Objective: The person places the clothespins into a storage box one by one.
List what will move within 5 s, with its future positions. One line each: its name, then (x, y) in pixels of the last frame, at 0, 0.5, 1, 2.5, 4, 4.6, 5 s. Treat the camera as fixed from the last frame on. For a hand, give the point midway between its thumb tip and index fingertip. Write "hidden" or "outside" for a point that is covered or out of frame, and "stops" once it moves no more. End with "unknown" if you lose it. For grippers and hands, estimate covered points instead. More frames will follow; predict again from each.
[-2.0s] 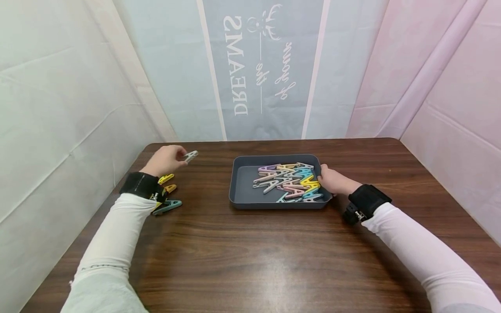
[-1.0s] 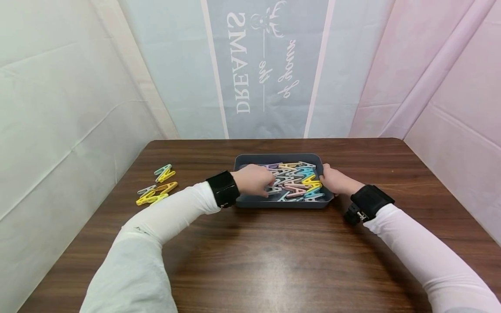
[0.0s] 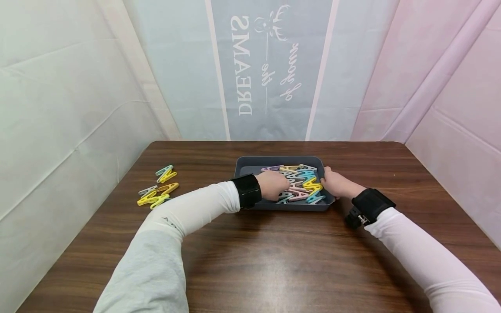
mint green clothespin: (164, 170) (164, 170) (164, 170) (166, 170) (216, 150) (255, 162) (256, 168)
left hand: (285, 196) (282, 191) (241, 160) (160, 174) (214, 154) (250, 165) (254, 166)

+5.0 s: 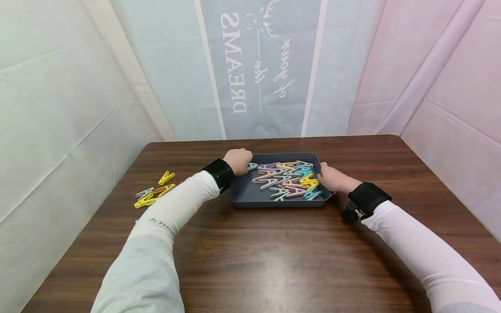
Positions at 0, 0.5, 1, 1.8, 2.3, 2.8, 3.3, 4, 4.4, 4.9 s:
yellow clothespin: (166, 177) (166, 177) (166, 177) (166, 177) (166, 177) (166, 177) (166, 177) (167, 176) (168, 175) (190, 153)
left hand: (249, 165) (253, 168) (257, 167) (256, 164) (232, 145) (190, 152) (164, 173) (170, 176) (170, 174) (193, 155)

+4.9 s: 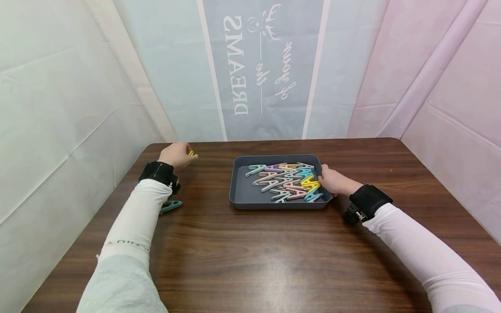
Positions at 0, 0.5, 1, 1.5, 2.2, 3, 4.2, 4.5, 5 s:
yellow clothespin: (192, 155) (228, 153) (248, 165) (249, 175) (247, 173) stops
left hand: (195, 157) (231, 156) (250, 168) (254, 173) (256, 168) (218, 156) (165, 190) (165, 194) (170, 189)

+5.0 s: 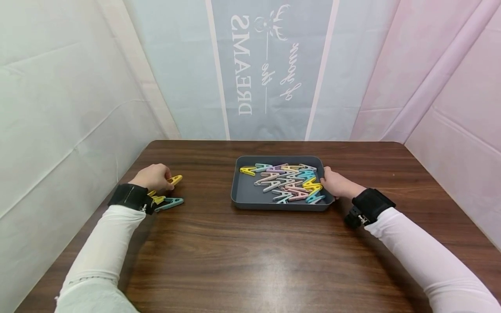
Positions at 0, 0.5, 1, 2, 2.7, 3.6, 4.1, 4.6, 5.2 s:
orange-yellow clothespin: (175, 180) (205, 167) (241, 167) (257, 177) (264, 178) (259, 178) stops
left hand: (172, 187) (202, 173) (238, 171) (254, 177) (263, 180) (204, 162) (161, 174) (139, 192) (139, 195)

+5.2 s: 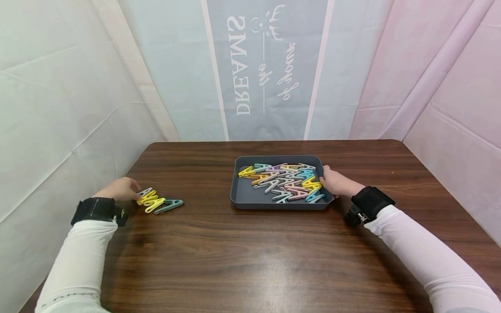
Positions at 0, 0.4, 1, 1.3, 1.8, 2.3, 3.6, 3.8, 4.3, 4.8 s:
light gray clothespin: (146, 191) (145, 191) (145, 192) (145, 192) (147, 179) (189, 166) (247, 181) stops
left hand: (138, 197) (137, 198) (139, 199) (139, 200) (143, 186) (183, 171) (243, 181) (244, 181) (247, 182) (232, 167)

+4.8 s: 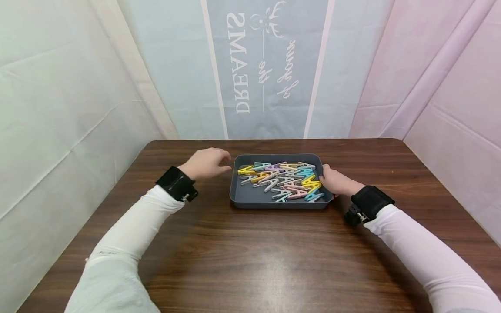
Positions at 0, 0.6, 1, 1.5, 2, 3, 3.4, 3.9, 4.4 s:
yellow clothespin: (147, 198) (147, 198) (147, 198) (146, 200) (145, 200) (219, 168) (248, 171) (244, 185) (246, 186)
left hand: (232, 166) (168, 171) (150, 190) (153, 196) (154, 194) (225, 171) (252, 177) (254, 187) (258, 187)

